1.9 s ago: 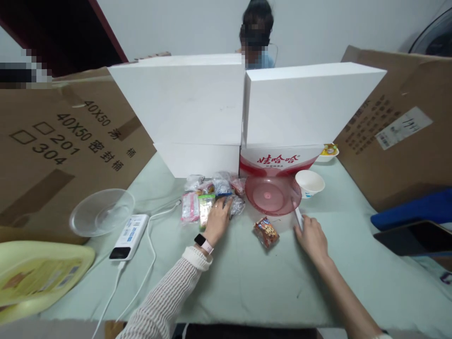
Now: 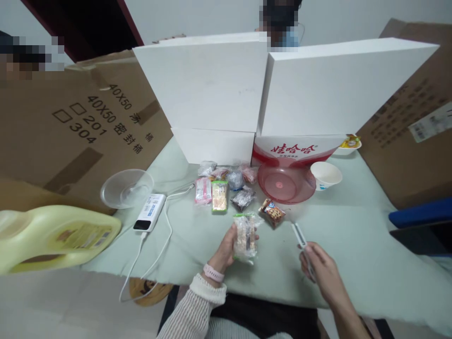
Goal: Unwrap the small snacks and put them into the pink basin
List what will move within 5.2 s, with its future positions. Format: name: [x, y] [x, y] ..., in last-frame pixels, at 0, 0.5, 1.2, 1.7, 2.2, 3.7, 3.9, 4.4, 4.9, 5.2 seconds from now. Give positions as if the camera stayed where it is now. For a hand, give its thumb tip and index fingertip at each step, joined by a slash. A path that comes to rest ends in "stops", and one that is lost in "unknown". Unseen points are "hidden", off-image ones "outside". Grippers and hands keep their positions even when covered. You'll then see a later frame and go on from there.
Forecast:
white utility knife: [303, 247] [255, 262] [315, 217] [327, 222] stops
green cracker packet: [246, 236] [239, 234] [244, 241] [256, 254] hidden [268, 240] [290, 230] [286, 185] stops
clear plastic wrap: [246, 241] [242, 248] [244, 267] [252, 285] [248, 246] [225, 278] [220, 263] [234, 253] [244, 256] [247, 261]
left hand: [240, 225]/[249, 225] [236, 225]/[241, 224] [242, 234]/[248, 229] [251, 235]/[262, 241] unknown
right hand: [305, 247]/[300, 251] [258, 273]/[254, 269] [314, 224]/[316, 218] [271, 212]/[270, 209] [239, 275]/[229, 270] [271, 239]/[262, 236] [276, 226]/[277, 218] [264, 219]/[263, 212] [271, 229]/[272, 219] [283, 238]/[282, 223]

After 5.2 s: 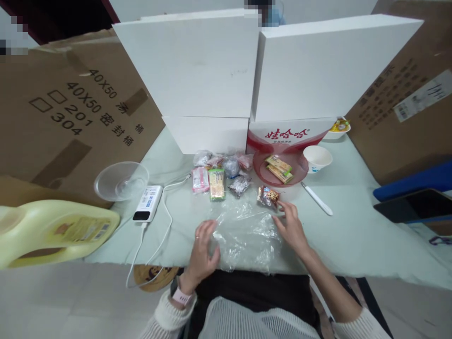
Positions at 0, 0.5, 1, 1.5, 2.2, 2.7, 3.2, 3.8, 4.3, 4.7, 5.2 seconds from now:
clear plastic wrap: [245, 239] [249, 239] [250, 231] [244, 224] [251, 226] [253, 237] [247, 230] [247, 225] [253, 233] [254, 229] [255, 226]
left hand: [215, 243]/[215, 222] [218, 247]/[229, 244] [221, 224]/[225, 226] [213, 220]/[211, 210] [243, 240]/[247, 222] [257, 257]/[265, 249] [242, 240]/[249, 241] [252, 255]/[250, 231] [247, 258]/[249, 240] [238, 228]/[241, 222] [250, 242]/[255, 228]
right hand: [278, 217]/[277, 203] [281, 257]/[272, 255] [282, 223]/[278, 220] [277, 220]/[279, 205] [288, 246]/[282, 233] [293, 264]/[284, 241] [267, 234]/[265, 233] [261, 224]/[264, 209] [271, 245]/[266, 244] [269, 228]/[269, 222] [266, 226]/[266, 214]

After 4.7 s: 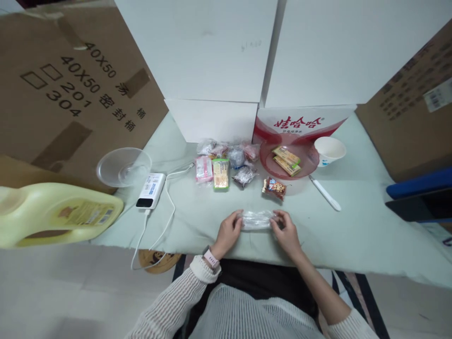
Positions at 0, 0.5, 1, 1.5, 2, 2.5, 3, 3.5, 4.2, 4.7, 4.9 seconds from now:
red and brown snack packets: [274, 189] [274, 189] [274, 189] [274, 189] [274, 189] [274, 189] [270, 187] [264, 211] [259, 210] [266, 209] [265, 208]
clear plastic wrap: [256, 220] [258, 218] [254, 216] [264, 221] [334, 153] [332, 149] [331, 145] stops
clear plastic wrap: hidden hidden hidden hidden hidden hidden [270, 187] [259, 212] [247, 211] [264, 208] [263, 207]
left hand: [241, 219]/[243, 213] [252, 233]/[258, 220] [256, 214]/[258, 218] [256, 212]/[259, 214] [253, 199]/[258, 190] [247, 204]/[253, 204] [252, 208]/[256, 201] [260, 219]/[259, 203] [240, 211]/[239, 204] [262, 215]/[265, 200] [262, 215]/[264, 200]
right hand: [272, 220]/[272, 214] [270, 218]/[270, 206] [277, 214]/[271, 204] [272, 213]/[269, 214] [328, 160]/[328, 157] [320, 142]/[321, 148] [269, 196]/[271, 184] [260, 221]/[261, 205] [262, 218]/[261, 202] [321, 192]/[325, 188] [327, 199]/[324, 199]

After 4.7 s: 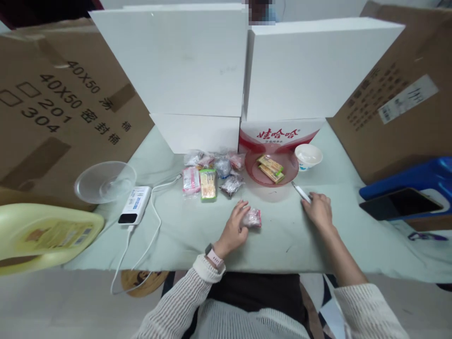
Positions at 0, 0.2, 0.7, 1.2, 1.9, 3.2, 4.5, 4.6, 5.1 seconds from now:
white utility knife: [302, 194] [308, 199] [267, 216] [294, 207] [302, 212] stops
red and brown snack packets: [252, 218] [252, 217] [253, 218] [254, 218] [242, 225] [244, 222] [244, 222] [241, 222] [260, 208]
clear plastic wrap: [250, 218] [250, 216] [251, 217] [252, 217] [231, 225] [253, 235] [252, 243] [249, 246] [246, 239]
left hand: [249, 225]/[251, 209] [249, 225]/[251, 209] [250, 224]/[248, 207] [250, 220]/[254, 212] [223, 225]/[226, 222] [231, 248]/[233, 249] [228, 247]/[238, 240] [228, 239]/[236, 231] [225, 239]/[227, 224]
right hand: [304, 198]/[308, 193] [309, 205]/[307, 205] [276, 218]/[272, 222] [288, 214]/[287, 206] [248, 231]/[247, 225] [270, 249]/[266, 251] [248, 201]/[245, 200] [243, 216]/[241, 210] [253, 213]/[251, 200]

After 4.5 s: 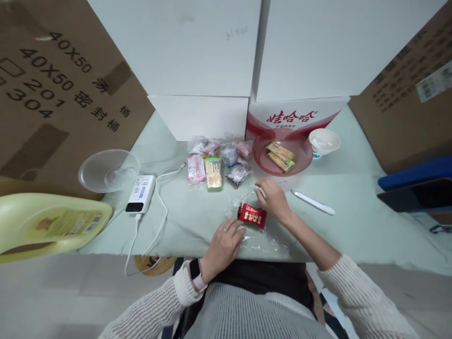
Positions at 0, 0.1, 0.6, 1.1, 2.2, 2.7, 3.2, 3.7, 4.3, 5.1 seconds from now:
red and brown snack packets: [252, 216] [249, 213] [269, 198] [281, 162] stops
clear plastic wrap: [260, 234] [257, 236] [253, 229] [254, 229] [259, 226] [256, 224] [253, 216] [265, 215] [262, 216] [257, 216]
left hand: [235, 237]/[245, 230] [235, 229]/[243, 221] [232, 228]/[233, 214] [213, 222]/[229, 219] [216, 229]/[228, 227] [219, 236]/[225, 239] [222, 204]/[222, 202] [233, 223]/[242, 214] [231, 233]/[239, 224] [227, 213]/[232, 199]
right hand: [255, 191]/[253, 189] [251, 206]/[249, 201] [262, 204]/[259, 190] [287, 220]/[277, 217] [302, 235]/[289, 231] [300, 242]/[295, 243] [288, 216]/[289, 203] [291, 224]/[289, 209] [296, 229]/[290, 224] [284, 201]/[289, 182]

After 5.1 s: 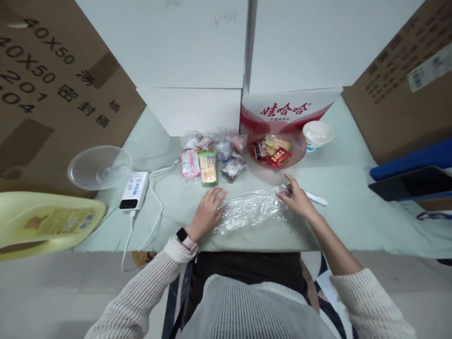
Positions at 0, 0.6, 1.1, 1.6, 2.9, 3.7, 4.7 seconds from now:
clear plastic wrap: [252, 209] [250, 218] [248, 217] [248, 228] [254, 230] [258, 239] [260, 224]
left hand: [222, 207]/[227, 194] [252, 230]/[258, 214] [225, 225]/[234, 218] [236, 229]/[241, 217] [242, 237]/[251, 224] [253, 234]/[253, 227] [252, 223]/[251, 222]
right hand: [278, 194]/[283, 176] [263, 196]/[254, 186] [239, 243]/[235, 230] [260, 235]/[258, 219] [255, 243]/[251, 235] [270, 224]/[260, 219] [263, 224]/[262, 222]

